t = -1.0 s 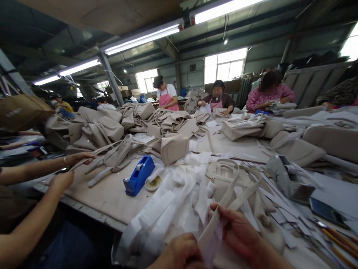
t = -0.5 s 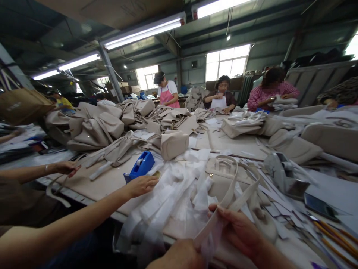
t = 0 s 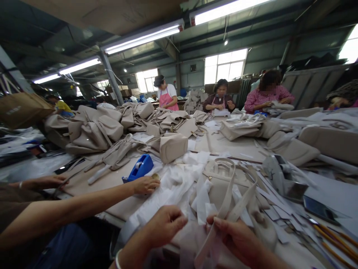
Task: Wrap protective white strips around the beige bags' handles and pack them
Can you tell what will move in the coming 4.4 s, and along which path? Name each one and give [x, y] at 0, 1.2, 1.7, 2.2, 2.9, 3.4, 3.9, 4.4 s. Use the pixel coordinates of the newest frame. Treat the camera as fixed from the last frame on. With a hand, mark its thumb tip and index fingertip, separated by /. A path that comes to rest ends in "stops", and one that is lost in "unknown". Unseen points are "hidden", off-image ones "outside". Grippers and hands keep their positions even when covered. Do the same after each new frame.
beige handbag with long straps: [229, 194] hidden hidden [223, 199] [236, 197] stops
translucent white protective sleeve: [208, 253] [181, 209] [166, 216] [152, 231] [197, 247] [194, 245] [194, 247] [192, 249]
left hand: [184, 210]/[182, 218] [164, 164]/[164, 166] [145, 170]/[149, 167] [151, 190]/[151, 186] [201, 207]/[198, 200] [197, 208]/[203, 203] [197, 208]/[195, 194] [198, 206]/[197, 213]

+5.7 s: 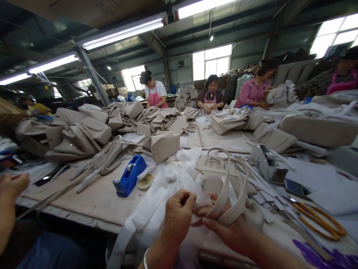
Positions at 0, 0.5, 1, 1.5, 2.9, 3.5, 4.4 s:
beige handbag with long straps: [224, 187] [224, 187] [225, 194] [227, 194] [226, 184] [222, 187] [225, 197]
translucent white protective sleeve: [193, 228] [193, 232] [186, 223] [184, 233] [209, 232] [207, 230] [200, 234]
left hand: [196, 196]/[196, 204] [204, 209]/[201, 215] [185, 198]/[189, 202] [192, 204]/[194, 206] [204, 198]/[201, 200] [204, 201]/[207, 199] [202, 206]/[203, 207]
right hand: [204, 220]/[198, 217] [203, 225]/[197, 223] [234, 181]/[228, 183] [225, 178]/[226, 183] [207, 195]/[212, 203] [207, 201]/[208, 208] [225, 171]/[216, 183]

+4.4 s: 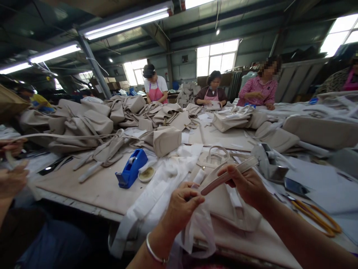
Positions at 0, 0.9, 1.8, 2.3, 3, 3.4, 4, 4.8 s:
beige handbag with long straps: [227, 191] [226, 192] [222, 193] [220, 192] [222, 200] [221, 199] [226, 200] [225, 203]
translucent white protective sleeve: [200, 224] [199, 224] [193, 235] [192, 233] [196, 235] [194, 239] [197, 236] [186, 238]
left hand: [203, 198]/[204, 200] [205, 193]/[208, 196] [204, 211]/[206, 214] [193, 200]/[196, 197] [197, 199]/[198, 210] [200, 201]/[200, 214] [205, 208]/[205, 212] [210, 189]/[202, 172]
right hand: [228, 165]/[218, 177] [217, 172]/[202, 181] [214, 170]/[211, 170] [211, 166]/[206, 167] [210, 169]/[197, 170] [211, 164]/[203, 170] [220, 162]/[206, 164] [206, 169]/[207, 179]

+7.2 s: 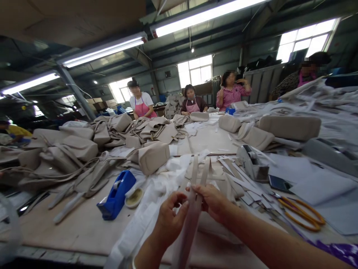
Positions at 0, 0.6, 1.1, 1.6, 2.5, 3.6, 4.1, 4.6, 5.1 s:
beige handbag with long straps: [208, 205] [203, 189] [212, 211] [214, 211] [212, 209] [215, 205] [209, 202] [206, 192] [212, 202]
translucent white protective sleeve: [187, 232] [190, 213] [185, 239] [188, 232] [188, 225] [193, 207] [189, 208] [193, 195] [195, 209]
left hand: [188, 203]/[187, 200] [186, 211]/[184, 214] [189, 206]/[191, 210] [194, 199]/[196, 205] [193, 194]/[195, 201] [194, 188]/[196, 193] [194, 181]/[195, 185] [194, 176]/[195, 179] [200, 174]/[199, 178]
right hand: [192, 185]/[188, 189] [188, 189]/[185, 194] [196, 170]/[193, 171] [199, 169]/[199, 171] [197, 171]/[194, 175] [201, 168]/[201, 168] [200, 171]/[196, 170] [203, 169]/[200, 171] [204, 179]/[205, 180]

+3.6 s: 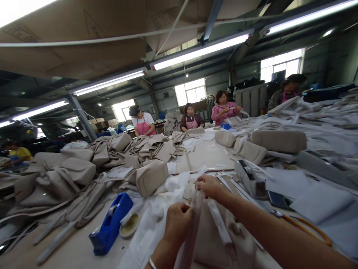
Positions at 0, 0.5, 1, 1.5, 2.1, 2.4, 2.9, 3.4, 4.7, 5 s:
beige handbag with long straps: [213, 228] [208, 225] [204, 214] [211, 225] [214, 226] [214, 224] [214, 222] [215, 222] [214, 223] [213, 224]
translucent white protective sleeve: [190, 232] [187, 234] [191, 218] [193, 234] [196, 234] [196, 234] [195, 231] [196, 232] [195, 235] [194, 236]
left hand: [190, 209]/[193, 215] [190, 201]/[192, 206] [191, 196]/[192, 199] [196, 194]/[197, 198] [194, 207]/[197, 201] [194, 210]/[196, 202] [192, 206]/[194, 207] [194, 217]/[195, 204] [189, 215]/[189, 207] [187, 213]/[187, 210]
right hand: [197, 187]/[197, 187] [197, 190]/[193, 190] [199, 188]/[196, 190] [201, 199]/[202, 200] [208, 192]/[211, 193] [208, 191]/[211, 193] [207, 191]/[210, 193] [208, 191]/[211, 194] stops

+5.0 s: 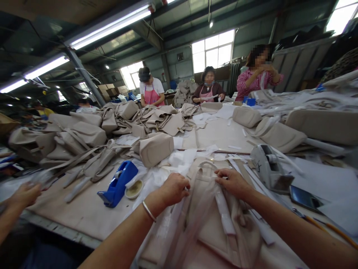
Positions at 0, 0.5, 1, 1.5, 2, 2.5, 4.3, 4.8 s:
beige handbag with long straps: [215, 211] [216, 210] [214, 211] [212, 206] [216, 202] [215, 206] [200, 235] [200, 241]
translucent white protective sleeve: [193, 218] [194, 216] [196, 212] [199, 203] [201, 201] [200, 204] [184, 239] [187, 241]
left hand: [188, 195]/[189, 191] [190, 189]/[190, 189] [195, 187]/[195, 186] [198, 177]/[199, 176] [201, 177]/[202, 176] [202, 174]/[202, 174] outside/[177, 268] unknown
right hand: [216, 178]/[220, 182] [217, 178]/[220, 182] [216, 176]/[219, 179] [217, 175]/[218, 176] [217, 173]/[217, 175] [215, 175]/[217, 177] [190, 259]/[190, 261] unknown

